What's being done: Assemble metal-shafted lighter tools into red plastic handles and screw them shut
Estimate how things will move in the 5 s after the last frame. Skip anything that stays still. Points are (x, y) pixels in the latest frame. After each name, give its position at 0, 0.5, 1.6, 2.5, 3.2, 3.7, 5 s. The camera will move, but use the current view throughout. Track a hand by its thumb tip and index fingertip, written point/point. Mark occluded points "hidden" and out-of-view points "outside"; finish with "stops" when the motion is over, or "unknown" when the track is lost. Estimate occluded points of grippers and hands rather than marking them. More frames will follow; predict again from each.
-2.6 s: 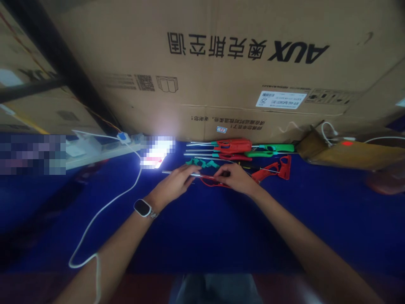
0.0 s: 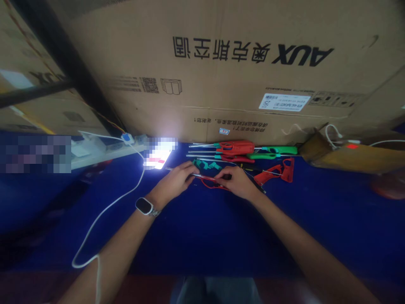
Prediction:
small green plastic trigger: hidden hidden (203, 164) (210, 167) (207, 178) (203, 176) (211, 172)
left hand: (193, 176)/(200, 176) (192, 180)/(194, 182) (200, 163)/(202, 165) (214, 166)/(210, 166) (209, 176)/(207, 176) (204, 174)/(202, 174) (209, 170)/(209, 172)
right hand: (216, 181)/(214, 182) (216, 180)/(214, 180) (222, 171)/(222, 169) (210, 169)/(209, 166) (214, 185)/(219, 180) (212, 189)/(223, 186) (208, 181)/(218, 182)

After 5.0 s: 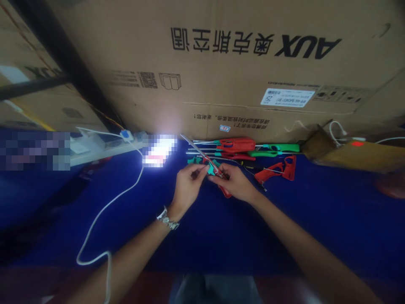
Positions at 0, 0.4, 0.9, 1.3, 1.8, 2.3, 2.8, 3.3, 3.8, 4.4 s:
open red lighter body with metal shaft: (219, 176) (220, 177) (219, 177) (217, 179) (214, 176) stops
right hand: (208, 178)/(218, 179) (207, 177)/(218, 179) (207, 179)/(217, 180) (206, 181)/(215, 182) (205, 173)/(213, 176) (204, 175)/(213, 178) (202, 177)/(211, 180) stops

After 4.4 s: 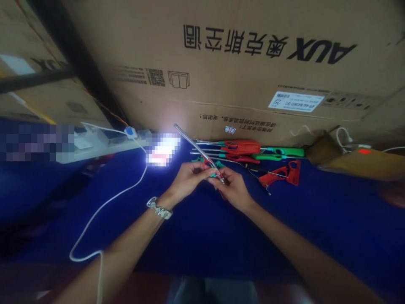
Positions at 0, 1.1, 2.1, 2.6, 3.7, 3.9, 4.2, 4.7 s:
small green plastic trigger: (214, 174) (211, 174) (213, 170) (215, 170) (217, 169) (217, 169) (217, 169) (217, 166)
left hand: (217, 172)/(214, 174) (213, 178)/(211, 182) (216, 161)/(215, 164) (219, 164)/(217, 165) (218, 168)/(216, 172) (221, 167)/(216, 172) (220, 169)/(213, 174) (218, 165)/(213, 170)
right hand: (208, 180)/(215, 181) (207, 183)/(209, 184) (208, 176)/(212, 181) (210, 175)/(214, 181) (218, 165)/(216, 181) (221, 165)/(217, 178) (220, 165)/(217, 179) (216, 179)/(218, 173)

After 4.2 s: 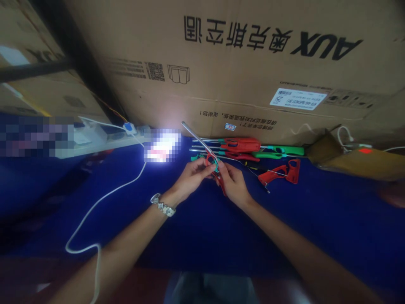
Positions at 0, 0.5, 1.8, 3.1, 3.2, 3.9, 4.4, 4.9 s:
open red lighter body with metal shaft: (218, 177) (222, 174) (218, 169) (215, 167) stops
small green plastic trigger: (216, 166) (216, 163) (213, 161) (209, 159) (210, 161) stops
left hand: (219, 166)/(213, 171) (218, 162)/(212, 167) (215, 158)/(212, 162) (210, 157)/(209, 163) (212, 158)/(210, 164) (214, 162)/(210, 166) (215, 161)/(209, 162) (211, 158)/(210, 157)
right hand: (219, 162)/(216, 176) (215, 176)/(217, 170) (213, 168)/(214, 170) (211, 172)/(213, 169) (211, 171)/(213, 168) stops

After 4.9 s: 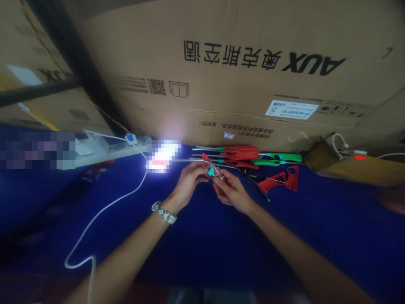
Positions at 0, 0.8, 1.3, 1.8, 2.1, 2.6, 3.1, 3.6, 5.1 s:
open red lighter body with metal shaft: (216, 175) (217, 176) (216, 176) (216, 177) (213, 176) (213, 179) (217, 183) (218, 186) (218, 180)
left hand: (211, 168)/(210, 167) (216, 170)/(212, 173) (215, 172)/(213, 173) (213, 171)/(211, 173) (207, 169)/(206, 170) (209, 171)/(207, 172) (215, 177)/(212, 176) (215, 179)/(214, 179) (214, 172)/(213, 173)
right hand: (213, 178)/(213, 179) (214, 178)/(214, 178) (216, 179)/(214, 179) (215, 182)/(220, 176) (213, 177)/(209, 171) (214, 179)/(206, 176) (208, 165)/(210, 158) (191, 159)/(194, 160) (211, 172)/(214, 173)

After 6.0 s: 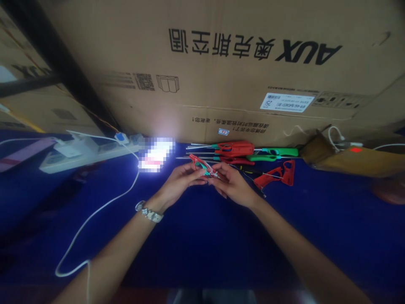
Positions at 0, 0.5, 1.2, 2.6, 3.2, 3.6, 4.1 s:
small green plastic trigger: (206, 171) (207, 170) (205, 169) (202, 163) (204, 170) (207, 169) (203, 169)

